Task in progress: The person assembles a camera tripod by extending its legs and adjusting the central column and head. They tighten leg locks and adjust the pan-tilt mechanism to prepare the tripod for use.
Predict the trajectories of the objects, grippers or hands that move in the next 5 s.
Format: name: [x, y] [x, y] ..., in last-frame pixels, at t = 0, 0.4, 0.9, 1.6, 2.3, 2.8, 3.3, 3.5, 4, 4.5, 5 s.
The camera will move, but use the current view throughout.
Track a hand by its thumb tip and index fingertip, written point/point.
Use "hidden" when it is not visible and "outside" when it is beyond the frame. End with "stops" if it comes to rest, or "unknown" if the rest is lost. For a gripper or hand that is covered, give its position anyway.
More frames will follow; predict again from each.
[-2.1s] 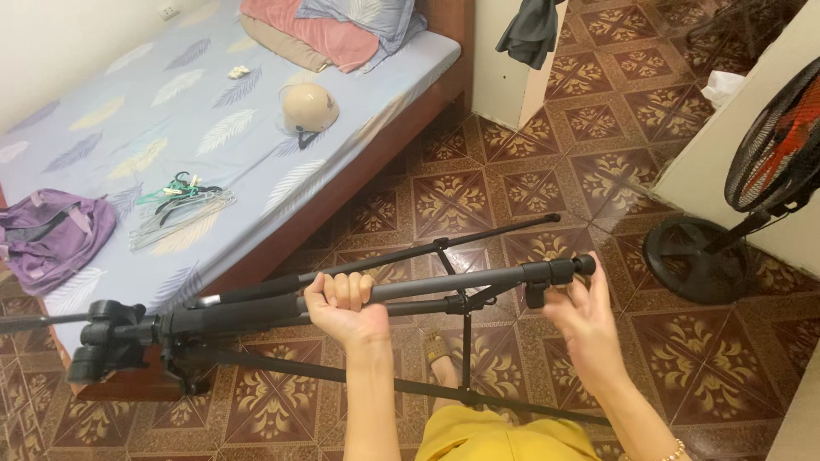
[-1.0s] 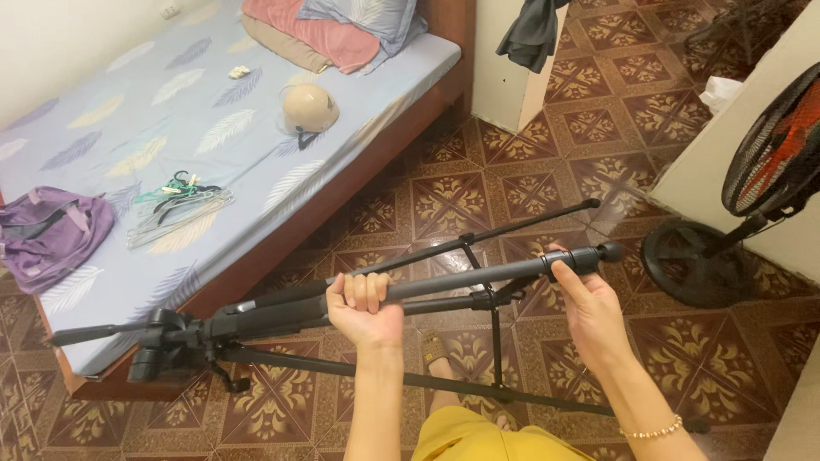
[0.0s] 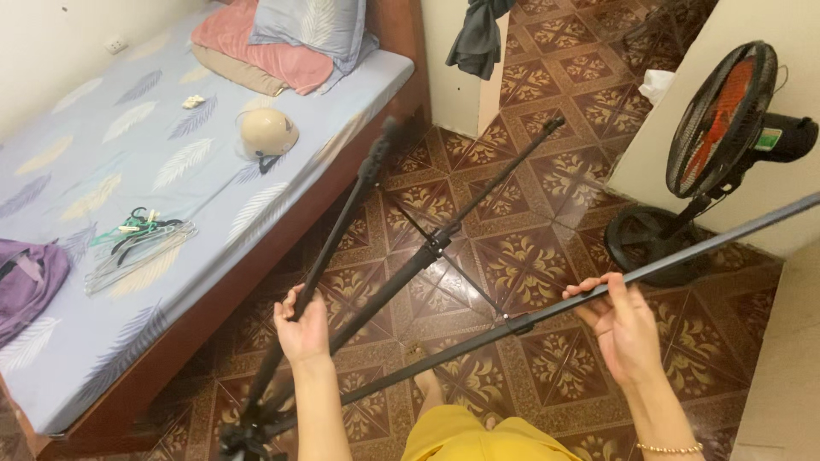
black camera tripod: [372, 307] [376, 314] [368, 323] [367, 302] [371, 305] [373, 310] [380, 318] [380, 317] [375, 317] [380, 310] [392, 338]
left hand: [275, 301]/[286, 318] [296, 315]/[306, 324] [289, 314]/[301, 319] [289, 299]/[294, 310] [312, 322]/[302, 319] [307, 331]/[299, 330] [320, 334]/[308, 342] [324, 329]/[313, 333] [314, 338]/[304, 340] [314, 337]/[302, 347] [319, 354]/[314, 361]
right hand: [619, 276]/[602, 283] [522, 315]/[553, 292] [517, 325]/[550, 276] [532, 326]/[550, 281] [533, 294]/[523, 279] [515, 300]/[502, 292] [611, 247]/[595, 244] [539, 289]/[542, 276] [607, 249]/[628, 237] [578, 258]/[572, 246] [509, 243]/[503, 236]

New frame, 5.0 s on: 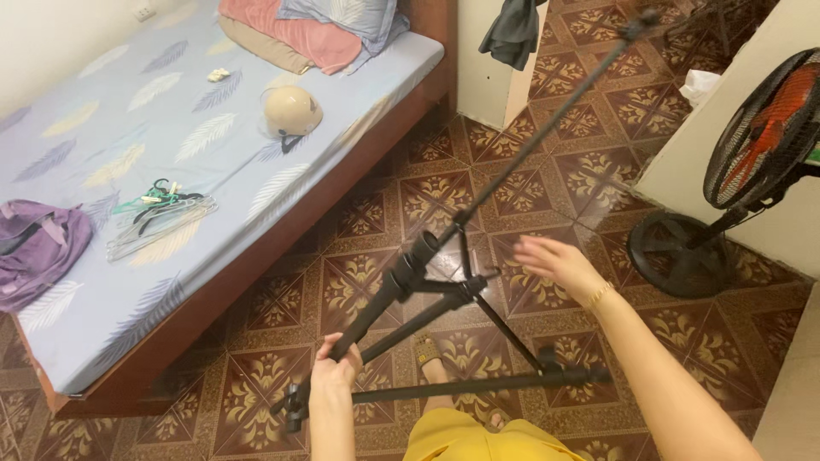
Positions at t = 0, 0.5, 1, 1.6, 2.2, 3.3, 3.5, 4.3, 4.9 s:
black camera tripod: [404, 333] [428, 340] [437, 324] [396, 298] [348, 253] [280, 133] [235, 135] [337, 236] [361, 215]
left hand: [329, 342]/[324, 349] [347, 326]/[340, 346] [374, 317]/[368, 341] [365, 299]/[362, 323] [351, 241]/[344, 268] [246, 69]/[250, 102] [151, 55]/[163, 100] [268, 239]/[271, 247] [312, 230]/[307, 237]
right hand: [534, 247]/[528, 240] [519, 235]/[514, 232] [539, 233]/[544, 228] [549, 242]/[547, 243] [501, 257]/[504, 262] [503, 312]/[499, 303] [524, 312]/[531, 316] [645, 207]/[634, 207] [514, 194]/[527, 188]

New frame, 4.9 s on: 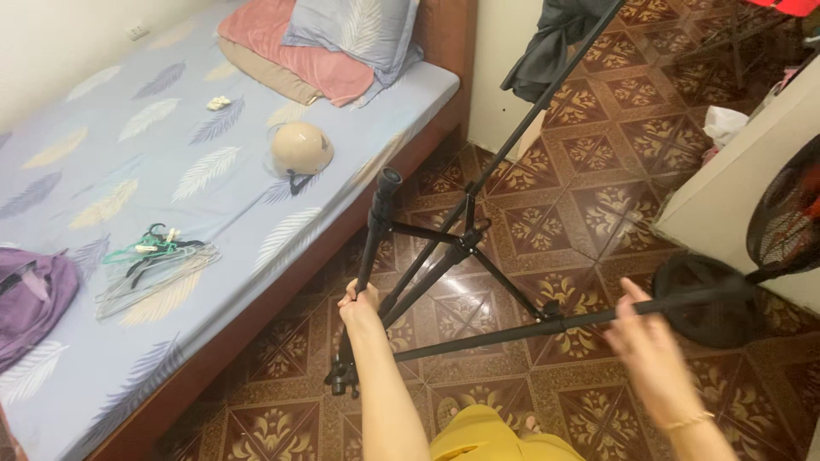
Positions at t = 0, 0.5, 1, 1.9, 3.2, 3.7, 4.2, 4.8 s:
black camera tripod: [416, 292] [427, 288] [452, 297] [463, 278] [502, 327] [553, 300] [554, 279] [516, 328]
left hand: [346, 292]/[342, 302] [361, 286]/[358, 296] [381, 288]/[369, 288] [405, 297]/[401, 313] [456, 350]/[446, 368] [525, 323]/[499, 329] [535, 252]/[526, 241] [529, 304]/[523, 304]
right hand: [628, 305]/[627, 285] [533, 315]/[532, 306] [563, 285]/[572, 267] [610, 276]/[621, 275] [512, 235]/[515, 242] [505, 235]/[518, 228] [591, 244]/[574, 227] [553, 288]/[565, 257]

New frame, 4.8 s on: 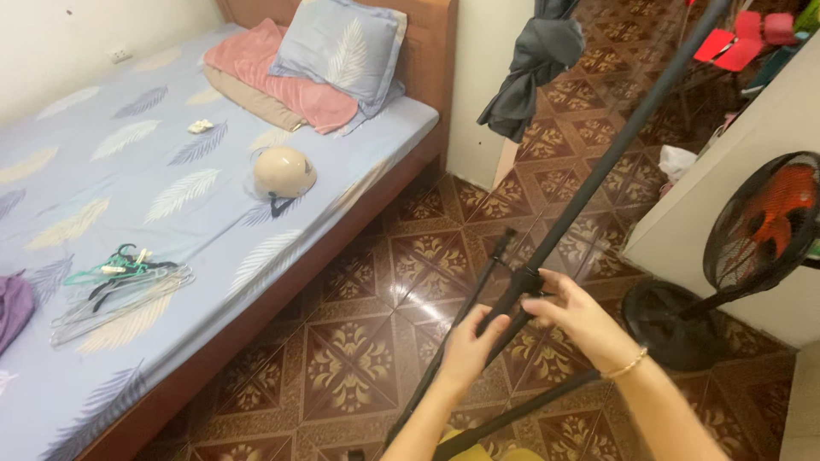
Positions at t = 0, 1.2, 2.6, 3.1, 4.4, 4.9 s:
black camera tripod: [493, 343] [467, 350] [492, 355] [492, 353] [486, 364] [484, 371]
left hand: [506, 319]/[500, 320] [519, 351]/[507, 349] [515, 359]/[504, 359] [509, 360]/[498, 353] [495, 390]/[487, 386] [498, 389]/[492, 383]
right hand: [527, 303]/[537, 275] [521, 311]/[537, 281] [571, 283]/[566, 268] [559, 283]/[550, 271] [536, 352]/[538, 269] [548, 345]/[532, 319]

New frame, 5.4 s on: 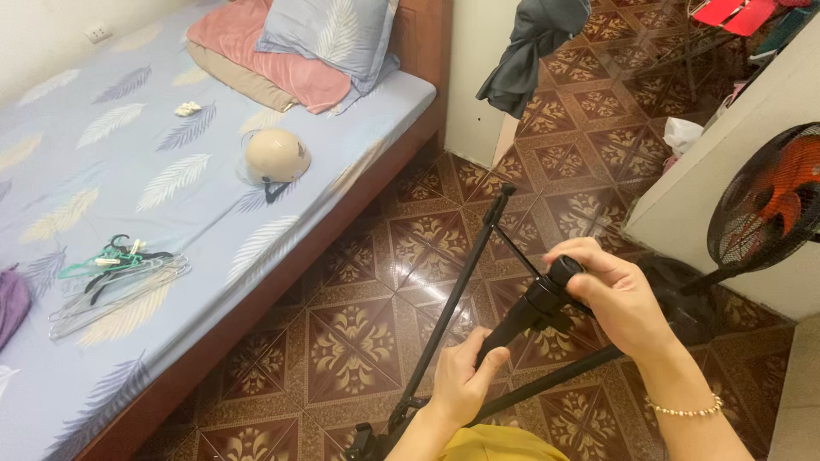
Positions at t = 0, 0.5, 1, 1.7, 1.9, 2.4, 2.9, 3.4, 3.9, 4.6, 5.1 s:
black camera tripod: [487, 343] [489, 346] [490, 346] [491, 346] [486, 344] [493, 347] [490, 347] [498, 343] [517, 345] [519, 354] [506, 340]
left hand: [504, 347]/[497, 345] [506, 348]/[497, 350] [508, 349]/[500, 348] [508, 349]/[503, 348] [503, 344]/[497, 342] [499, 346]/[495, 344] [492, 353]/[485, 349] [486, 349]/[479, 348] [500, 333]/[489, 318] [436, 339]/[434, 356] [422, 343]/[415, 352]
right hand: [569, 285]/[554, 266] [580, 267]/[556, 264] [564, 284]/[564, 254] [570, 282]/[562, 259] [601, 309]/[561, 282] [537, 334]/[531, 288] [504, 333]/[505, 302] [501, 351]/[498, 313] [492, 349]/[502, 306] [613, 340]/[608, 309] [606, 337]/[607, 313]

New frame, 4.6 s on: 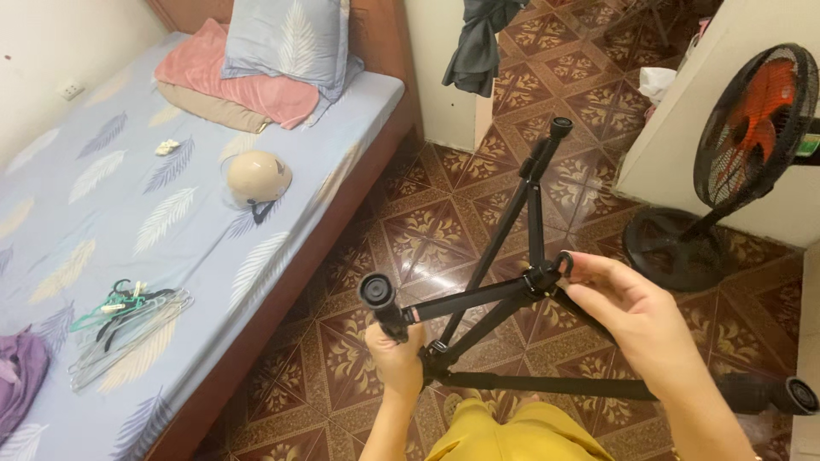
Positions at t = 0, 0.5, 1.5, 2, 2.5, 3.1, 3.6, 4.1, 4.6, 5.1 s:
black camera tripod: [493, 320] [476, 309] [473, 323] [470, 321] [463, 324] [466, 330] [461, 309] [461, 296] [481, 332] [490, 342]
left hand: [417, 320]/[417, 337] [404, 326]/[399, 336] [402, 346]/[389, 349] [394, 347]/[377, 348] [404, 341]/[390, 375] [397, 338]/[388, 366] [396, 342]/[389, 371] [450, 364]/[426, 390] [462, 333]/[447, 350] [451, 341]/[439, 362]
right hand: [575, 290]/[568, 261] [560, 288]/[560, 265] [568, 288]/[566, 252] [552, 305]/[566, 242] [548, 311]/[548, 279] [555, 321]/[545, 284] [559, 322]/[554, 305] [593, 313]/[582, 303] [601, 229]/[594, 230] [595, 220]/[590, 218]

